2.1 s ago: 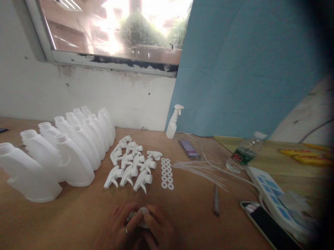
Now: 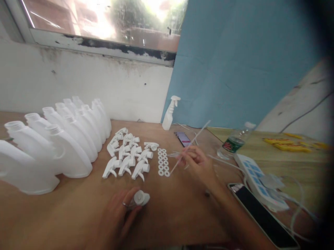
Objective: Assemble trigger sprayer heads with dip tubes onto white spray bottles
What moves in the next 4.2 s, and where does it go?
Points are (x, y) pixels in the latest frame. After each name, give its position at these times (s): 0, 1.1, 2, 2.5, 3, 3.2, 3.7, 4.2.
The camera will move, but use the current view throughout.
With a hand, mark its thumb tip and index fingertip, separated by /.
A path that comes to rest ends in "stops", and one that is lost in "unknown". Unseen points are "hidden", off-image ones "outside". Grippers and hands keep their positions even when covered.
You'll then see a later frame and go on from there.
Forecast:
white plastic bottle: (28, 171) (28, 171) (28, 171) (28, 171) (20, 178) (85, 189) (103, 188) (135, 197)
white trigger sprayer head: (139, 199) (139, 200) (132, 201) (178, 199) (204, 176) (210, 175) (213, 176) (181, 186)
thin translucent dip tube: (190, 146) (168, 171) (130, 156) (154, 169) (155, 177) (168, 169) (171, 173) hidden
left hand: (137, 206)/(139, 190) (135, 206)/(138, 190) (135, 203)/(135, 196) unknown
right hand: (183, 153)/(184, 152) (143, 190)/(139, 192) (151, 199)/(143, 177) (178, 204)/(172, 188) (203, 182)/(200, 172) (215, 180)/(207, 171) (211, 181)/(208, 173) (172, 197)/(171, 183)

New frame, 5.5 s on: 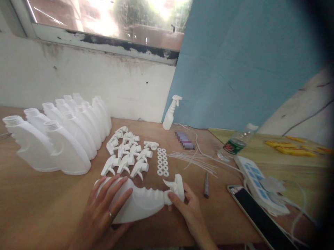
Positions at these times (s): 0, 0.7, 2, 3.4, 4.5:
white plastic bottle: (134, 201) (132, 201) (132, 201) (108, 209) (172, 163)
white trigger sprayer head: (175, 190) (176, 191) (176, 190) (170, 207) (229, 138)
left hand: (126, 211)/(132, 190) (128, 210)/(133, 190) (129, 210)/(133, 191) (153, 218)/(154, 194) unknown
right hand: (169, 191)/(170, 184) (169, 192)/(172, 188) (168, 192)/(169, 183) (156, 210)/(157, 202) (166, 170)/(168, 158)

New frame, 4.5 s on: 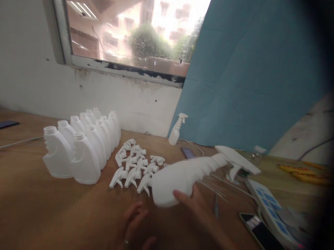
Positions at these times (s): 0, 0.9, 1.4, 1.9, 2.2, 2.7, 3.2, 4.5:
white plastic bottle: (180, 181) (168, 132) stops
white trigger sprayer head: (234, 160) (174, 116) stops
white trigger sprayer head: (145, 183) (145, 183) (145, 183) (148, 183) (144, 200) (144, 206) (148, 206) (148, 207)
white ring gasket: (173, 191) (173, 191) (173, 191) (173, 193) (174, 200) (150, 198) (148, 200) hidden
right hand: (174, 187)/(175, 175) (165, 137)/(171, 134) (167, 145)/(168, 139) (176, 195)/(175, 201) (175, 202)/(175, 204) (155, 203)/(149, 203) (151, 213)/(146, 203) (201, 177)/(195, 178)

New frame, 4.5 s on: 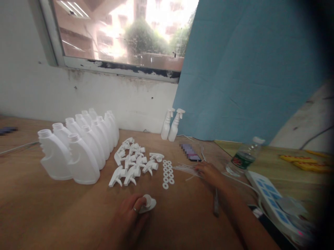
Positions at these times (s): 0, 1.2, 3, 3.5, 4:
thin translucent dip tube: (194, 172) (163, 161) (150, 167) (149, 166) (125, 166)
left hand: (142, 213)/(147, 201) (137, 214)/(146, 198) (137, 214)/(145, 195) (139, 213)/(146, 197) (138, 220)/(141, 200)
right hand: (200, 171)/(195, 173) (152, 183)/(150, 186) unknown

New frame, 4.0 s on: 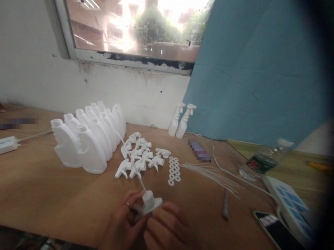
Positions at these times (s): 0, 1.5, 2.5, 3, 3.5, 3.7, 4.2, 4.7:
white plastic bottle: (92, 151) (105, 168) (140, 200) (141, 202) (141, 201) (140, 202) (140, 203) (142, 204)
white trigger sprayer head: (149, 204) (242, 211) (191, 203) (190, 204) (189, 203) (189, 204) (190, 204) (194, 206)
thin translucent dip tube: (130, 160) (182, 185) hidden hidden hidden hidden hidden hidden
left hand: (142, 214)/(146, 195) (114, 175)/(114, 160) (137, 209)/(152, 194) (136, 212)/(152, 197) (138, 211)/(152, 198) (136, 210)/(151, 197) (137, 213)/(151, 200) (146, 216)/(155, 205)
right hand: (154, 237)/(145, 232) (236, 209)/(234, 200) (184, 209)/(183, 197) (181, 204)/(182, 198) (180, 205)/(183, 193) (179, 207)/(184, 193) (179, 207)/(180, 199) (188, 198)/(185, 201)

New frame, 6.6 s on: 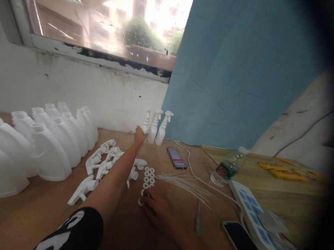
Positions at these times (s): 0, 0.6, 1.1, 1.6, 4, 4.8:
white trigger sprayer head: (101, 187) (101, 187) (98, 189) (106, 246) (113, 245) (110, 243)
thin translucent dip tube: hidden hidden hidden hidden (175, 179) (138, 228)
white ring gasket: (141, 201) (139, 207) (136, 214) (131, 207) hidden hidden
left hand: (146, 131)/(142, 128) (144, 133)/(142, 128) (103, 199)/(113, 187) (95, 234)/(108, 231) outside/(115, 245) outside/(114, 226)
right hand: (145, 205)/(140, 204) (145, 210)/(140, 211) (141, 214)/(134, 215) (138, 209)/(131, 209) (186, 177)/(177, 174) (141, 214)/(138, 210)

